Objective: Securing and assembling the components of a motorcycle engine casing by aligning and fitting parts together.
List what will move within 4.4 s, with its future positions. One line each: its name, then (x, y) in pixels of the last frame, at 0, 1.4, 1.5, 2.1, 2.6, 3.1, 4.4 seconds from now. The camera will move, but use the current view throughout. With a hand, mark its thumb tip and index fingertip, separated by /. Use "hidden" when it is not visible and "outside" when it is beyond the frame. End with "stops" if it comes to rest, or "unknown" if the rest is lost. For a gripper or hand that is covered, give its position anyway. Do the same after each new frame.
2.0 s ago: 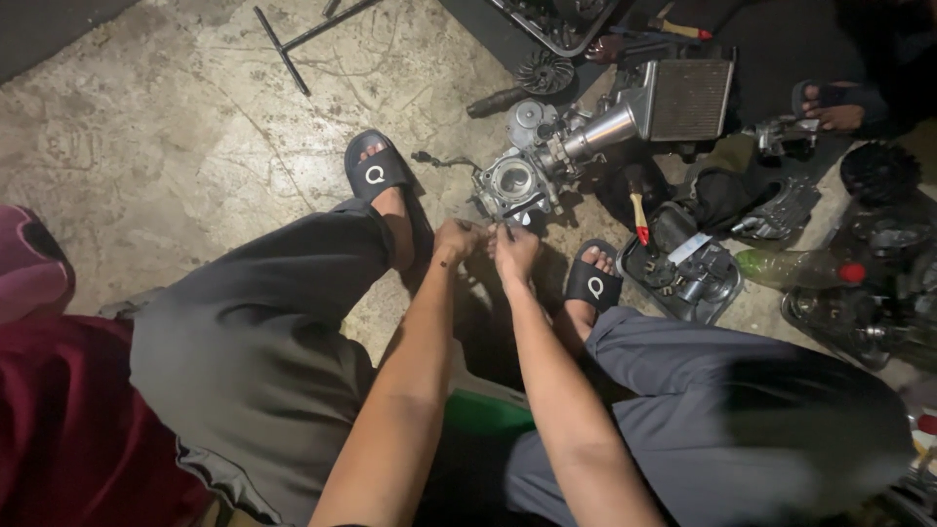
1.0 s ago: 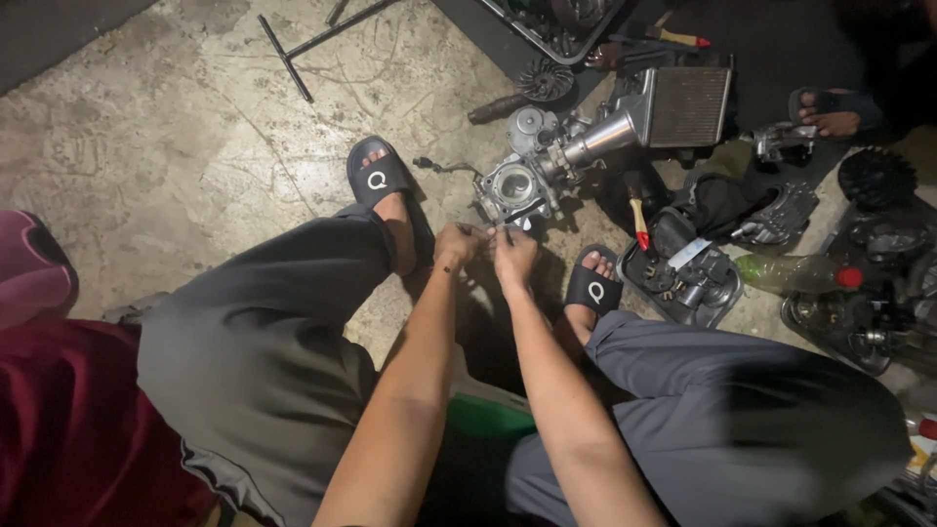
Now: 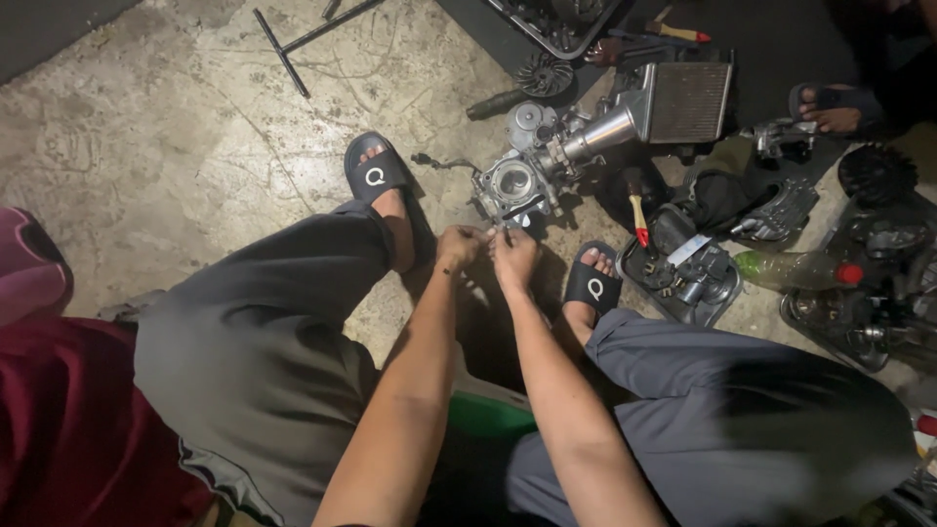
red-handled pliers: hidden (436, 263) (442, 266) (474, 287) stops

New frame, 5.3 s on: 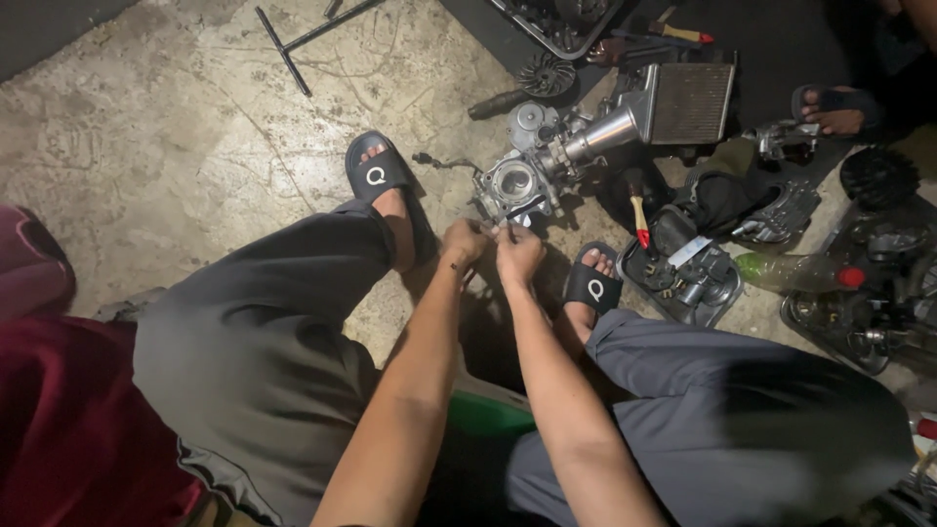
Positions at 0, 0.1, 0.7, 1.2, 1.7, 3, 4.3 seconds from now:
left hand: (485, 237)/(481, 228) (485, 237)/(484, 229) (480, 235)/(485, 232) (482, 236)/(484, 228) (485, 233)/(487, 230) (491, 221)/(487, 223) (508, 244)/(513, 204)
right hand: (505, 223)/(502, 226) (506, 224)/(504, 229) (506, 224)/(505, 230) (503, 223)/(502, 229) (514, 228)/(507, 235) (552, 257)/(551, 256) (547, 245)/(550, 246)

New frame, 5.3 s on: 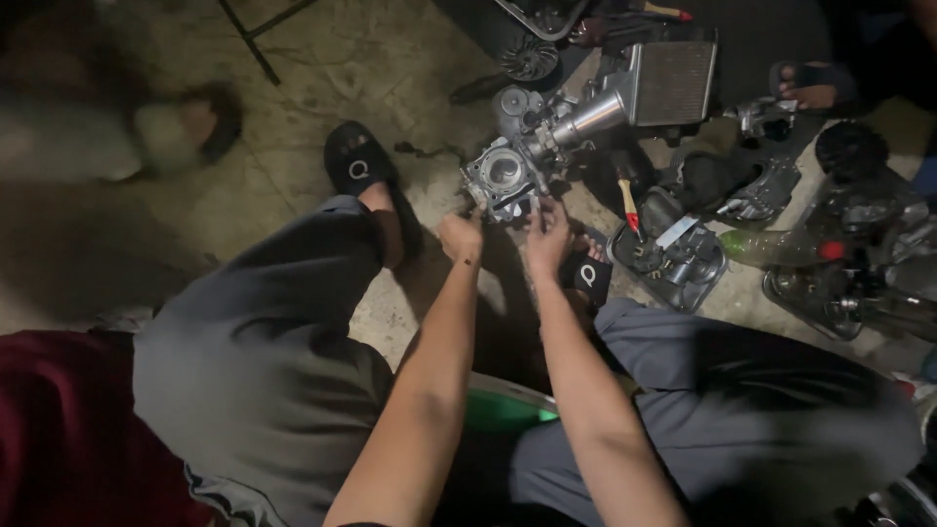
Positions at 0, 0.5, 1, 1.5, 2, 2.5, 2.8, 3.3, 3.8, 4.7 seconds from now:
red-handled pliers: hidden hidden hidden hidden hidden hidden hidden (539, 244) (563, 221) (560, 198)
left hand: (476, 207)/(474, 218) (472, 212)/(470, 212) (476, 211)/(472, 211) (481, 208)/(473, 212) (479, 208)/(471, 209) (477, 208)/(471, 208) (476, 210)/(470, 209) (460, 201)/(456, 208) (449, 178)/(444, 194) (448, 181)/(454, 189)
right hand: (535, 211)/(538, 200) (536, 208)/(536, 205) (525, 210)/(523, 209) (533, 210)/(531, 210) (531, 211)/(529, 207) (531, 209)/(527, 203) (535, 206)/(537, 202) (571, 202)/(566, 202) (577, 129)/(601, 144) (581, 107)/(596, 133)

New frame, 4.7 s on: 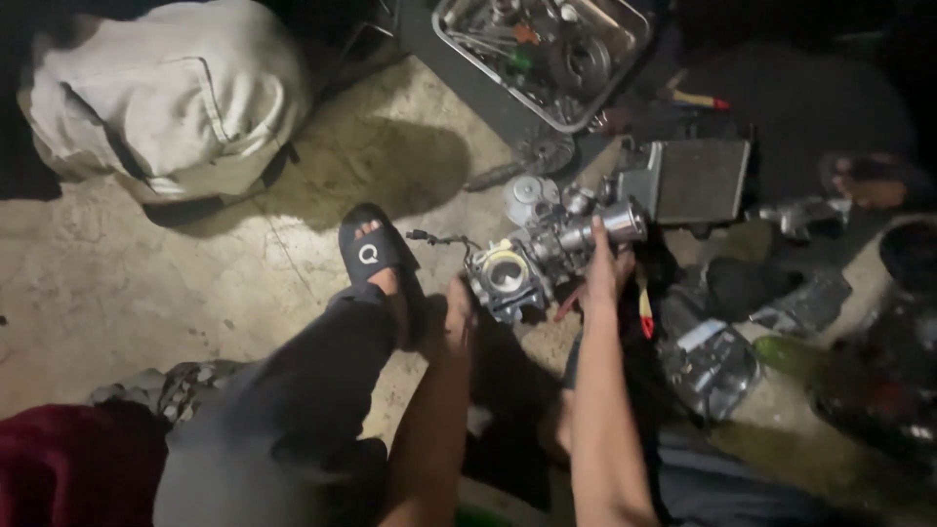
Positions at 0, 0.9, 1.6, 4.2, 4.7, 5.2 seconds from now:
silver cylinder head with intake funnel: (531, 261) outside hidden outside outside outside
red-handled pliers: (570, 302) outside hidden hidden hidden outside
left hand: (467, 258)/(474, 263) (767, 361)/(906, 316) outside unknown

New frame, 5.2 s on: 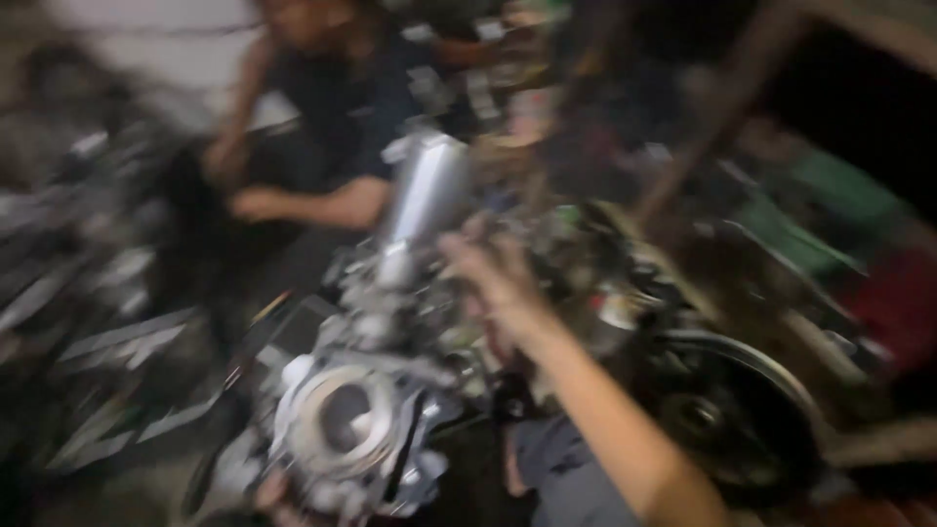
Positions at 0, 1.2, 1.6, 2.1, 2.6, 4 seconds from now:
silver cylinder head with intake funnel: (362, 369) (367, 313) (384, 304) (365, 309) (355, 306) (369, 333)
red-handled pliers: (495, 334) hidden (482, 355) (475, 364) hidden (502, 364)
right hand: (446, 240)/(471, 238) (459, 350)/(463, 325) (444, 360)/(445, 344) (440, 360)/(435, 347) (431, 361)/(428, 347) (454, 277)/(448, 257)

